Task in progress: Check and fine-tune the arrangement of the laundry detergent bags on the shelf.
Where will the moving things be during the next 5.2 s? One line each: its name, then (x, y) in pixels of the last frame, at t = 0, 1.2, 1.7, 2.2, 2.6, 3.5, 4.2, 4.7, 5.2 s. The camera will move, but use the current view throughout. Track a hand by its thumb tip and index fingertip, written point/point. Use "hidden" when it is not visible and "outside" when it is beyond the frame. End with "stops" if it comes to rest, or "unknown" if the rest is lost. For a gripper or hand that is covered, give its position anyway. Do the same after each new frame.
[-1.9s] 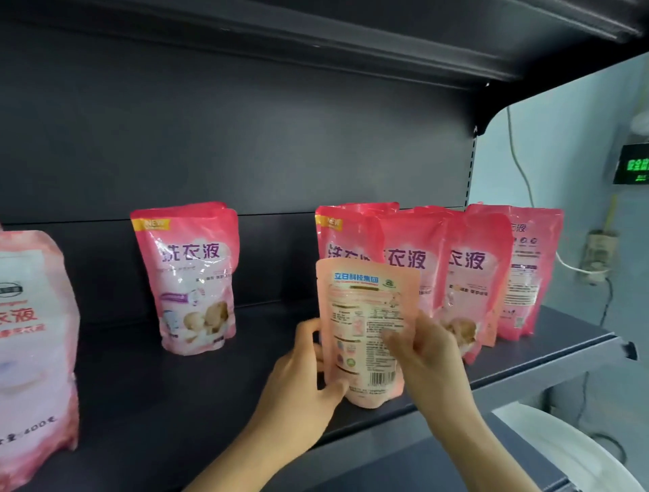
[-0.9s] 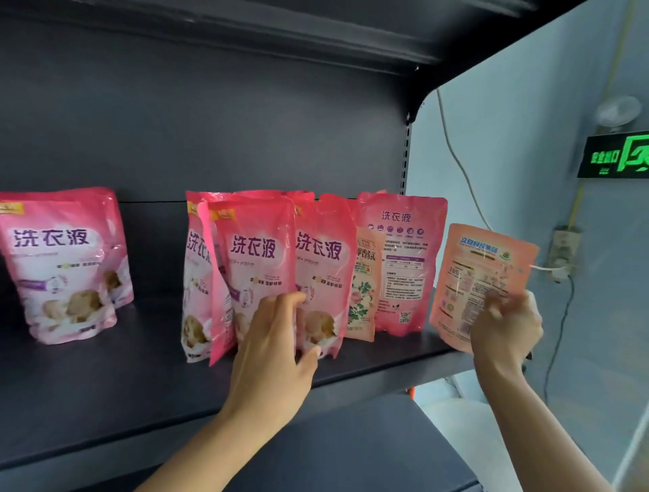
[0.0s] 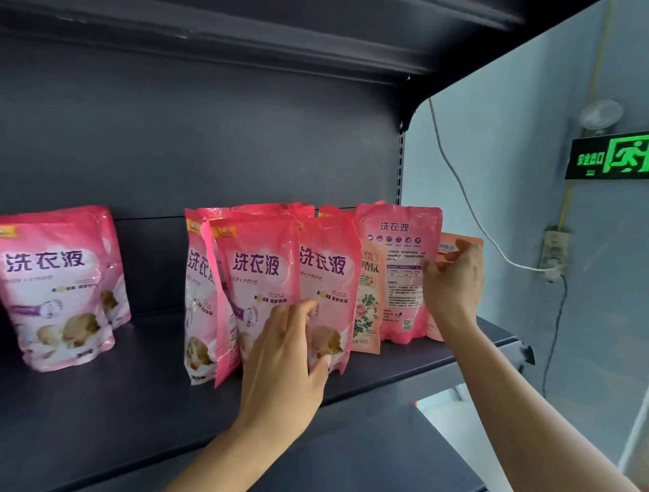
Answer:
pink detergent pouch: (401, 272) (389, 305) (57, 311) (20, 323) outside (52, 318) (35, 305) (17, 308) (21, 309)
left hand: (333, 350)/(321, 298) (344, 407)/(327, 353) (73, 457)/(44, 356) (40, 402)/outside (51, 423)/outside (72, 392)/(6, 337) (69, 368)/outside (31, 322)/outside outside
right hand: (428, 259)/(453, 242) (421, 228)/(403, 240) (98, 232)/(73, 243) (42, 256)/(18, 273) outside/(12, 278) (87, 274)/(75, 296) (77, 282)/(67, 283) (41, 228)/(47, 212) (43, 225)/(31, 229)

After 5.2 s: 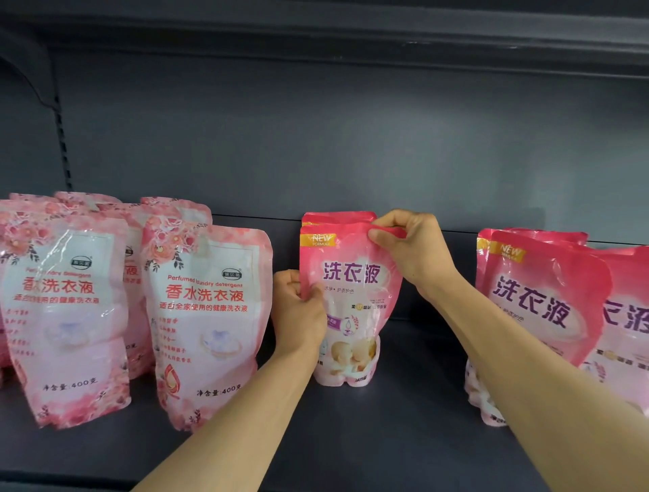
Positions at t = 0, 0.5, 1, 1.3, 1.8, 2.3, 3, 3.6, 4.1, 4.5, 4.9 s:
pink detergent pouch: (349, 302) (349, 301) (383, 303) stops
pink detergent pouch: (542, 314) (542, 314) (542, 314) (525, 335) (442, 342) (365, 335) (360, 332) (359, 330) (344, 332) stops
pink detergent pouch: (621, 335) (621, 335) (621, 335) (621, 335) (621, 335) (621, 335) (621, 335) (621, 335) (621, 335) (602, 350) (609, 348)
left hand: (317, 281)/(307, 275) (377, 351)/(311, 289) (422, 405)/(399, 325) (436, 436)/(414, 354) (418, 467)/(350, 350) (391, 428)/(318, 335) (377, 429)/(309, 343) (369, 429)/(305, 343) (574, 463)/(544, 359) outside/(537, 330) outside/(568, 353)
right hand: (370, 229)/(367, 233) (390, 237)/(374, 237) (570, 339)/(648, 304) (566, 320)/(558, 351) (494, 295)/(481, 326) (415, 300)/(388, 326) (415, 301)/(424, 349) (405, 357)/(412, 320) outside outside outside

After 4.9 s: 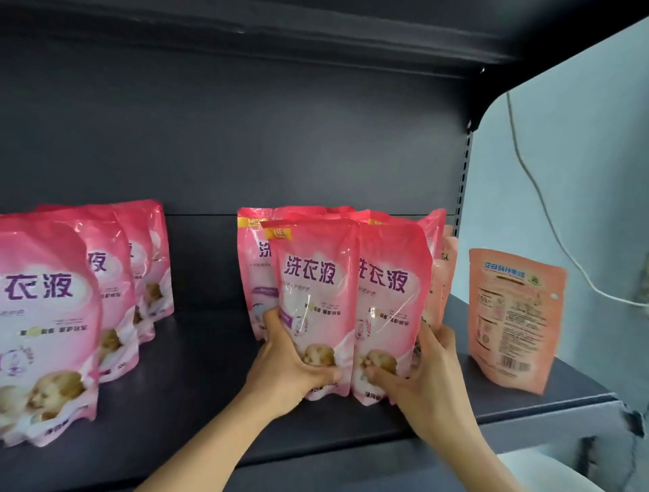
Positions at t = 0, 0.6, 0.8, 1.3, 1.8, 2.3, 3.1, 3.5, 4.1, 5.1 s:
pink detergent pouch: (314, 304) (345, 293) (344, 296) (338, 297) (341, 297) (311, 289) (310, 289) (311, 286) (273, 276) (211, 273)
pink detergent pouch: (388, 307) (422, 299) (384, 290) stops
pink detergent pouch: (258, 272) (258, 272) (258, 272) (258, 272) (270, 272) (232, 267) (228, 259) (224, 257) (223, 205) (223, 205)
left hand: (350, 376)/(298, 314) (385, 359)/(327, 305) (355, 351)/(315, 318) (302, 326)/(294, 300) (255, 259)/(259, 257) (206, 253)/(211, 253) (248, 298)/(196, 274) (244, 297)/(200, 273) (224, 341)/(194, 298) (235, 334)/(198, 291)
right hand: (363, 372)/(386, 318) (396, 356)/(433, 301) (405, 345)/(451, 280) (365, 260)/(383, 282) (360, 260)/(361, 285) (334, 255)/(339, 281) (327, 256)/(330, 282) (327, 255)/(333, 285) (298, 236)/(294, 261) (229, 244)/(223, 255)

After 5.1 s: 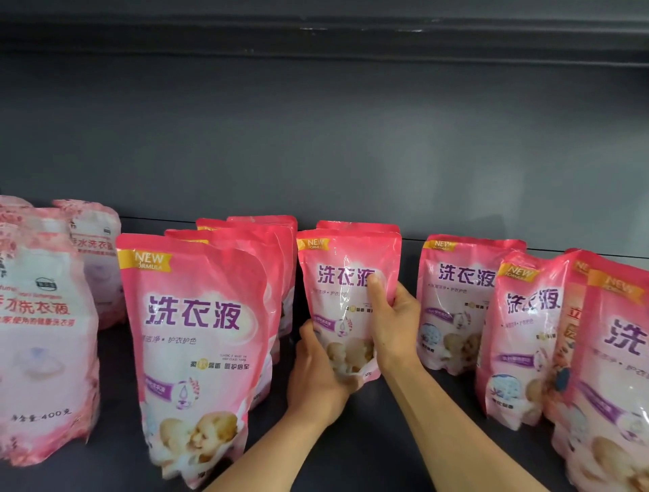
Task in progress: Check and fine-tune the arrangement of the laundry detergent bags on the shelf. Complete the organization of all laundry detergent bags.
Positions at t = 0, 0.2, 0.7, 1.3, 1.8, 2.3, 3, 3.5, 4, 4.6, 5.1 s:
pink detergent pouch: (613, 380) (613, 380) (613, 380) (613, 380) outside (594, 394) (522, 382) (523, 382) (442, 378) (363, 380) (364, 383)
pink detergent pouch: (522, 335) (522, 335) (522, 335) (564, 349) (543, 365) (376, 351) (363, 343) (356, 333) (338, 244) stops
left hand: (365, 378)/(325, 319) (366, 377)/(326, 319) (365, 375)/(312, 310) (530, 302)/(492, 280) (467, 271)/(474, 292) (330, 255)/(344, 285) (390, 425)/(328, 347) (376, 414)/(327, 350) outside/(308, 369) outside/(325, 392) outside/(315, 407)
right hand: (370, 274)/(362, 286) (376, 274)/(366, 287) (391, 274)/(396, 269) outside outside outside (582, 334)/(571, 384) (568, 348)/(538, 379) (485, 335)/(459, 351) (411, 333)/(387, 347) (435, 255)/(434, 306)

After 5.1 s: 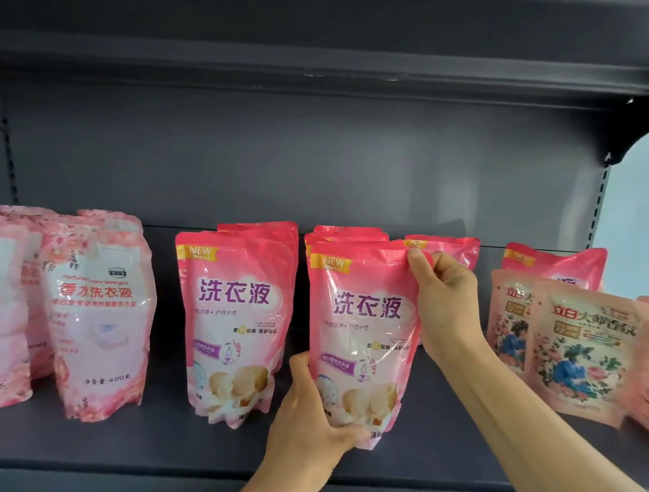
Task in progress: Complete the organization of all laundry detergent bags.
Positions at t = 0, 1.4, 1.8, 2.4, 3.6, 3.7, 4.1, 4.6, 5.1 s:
pink detergent pouch: (345, 238) (362, 246) (359, 248) (387, 301) stops
pink detergent pouch: (451, 252) (451, 252) (451, 252) (451, 252) (446, 283) (444, 281) (428, 278) (424, 277) (436, 278)
left hand: (372, 429)/(327, 360) (342, 252)/(340, 248) (333, 241)/(326, 245) (399, 224)/(399, 216) (456, 322)/(391, 284) (453, 322)/(391, 285) (433, 311)/(380, 283) (435, 313)/(379, 282) (457, 312)/(417, 279)
right hand: (411, 244)/(411, 280) (379, 251)/(383, 252) (384, 239)/(389, 256) (475, 235)/(456, 227) (446, 244)/(454, 250) (442, 240)/(455, 245) (432, 235)/(432, 245) (418, 228)/(420, 238) (491, 214)/(478, 211)

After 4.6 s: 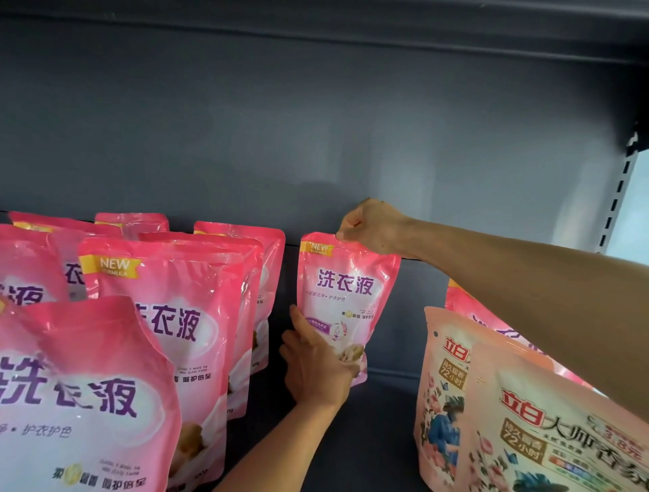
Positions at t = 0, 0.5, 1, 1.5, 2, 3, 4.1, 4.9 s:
pink detergent pouch: (343, 302) (343, 311) (343, 311) (343, 311) (343, 311) (343, 311) (336, 277) (330, 290)
pink detergent pouch: (477, 314) (477, 314) (477, 314) (500, 313) (427, 297) (356, 354) (348, 414) (337, 442)
left hand: (362, 352)/(289, 303) (379, 361)/(331, 305) (474, 468)/(434, 357) (430, 437)/(406, 344) (374, 392)/(354, 329) (395, 429)/(320, 328) outside/(301, 388) outside/(255, 398)
right hand: (343, 232)/(344, 246) (424, 218)/(411, 211) outside/(630, 279) (511, 293)/(503, 301) (448, 221)/(457, 232) (390, 237)/(380, 234) (340, 256)/(342, 268) (347, 275)/(351, 297)

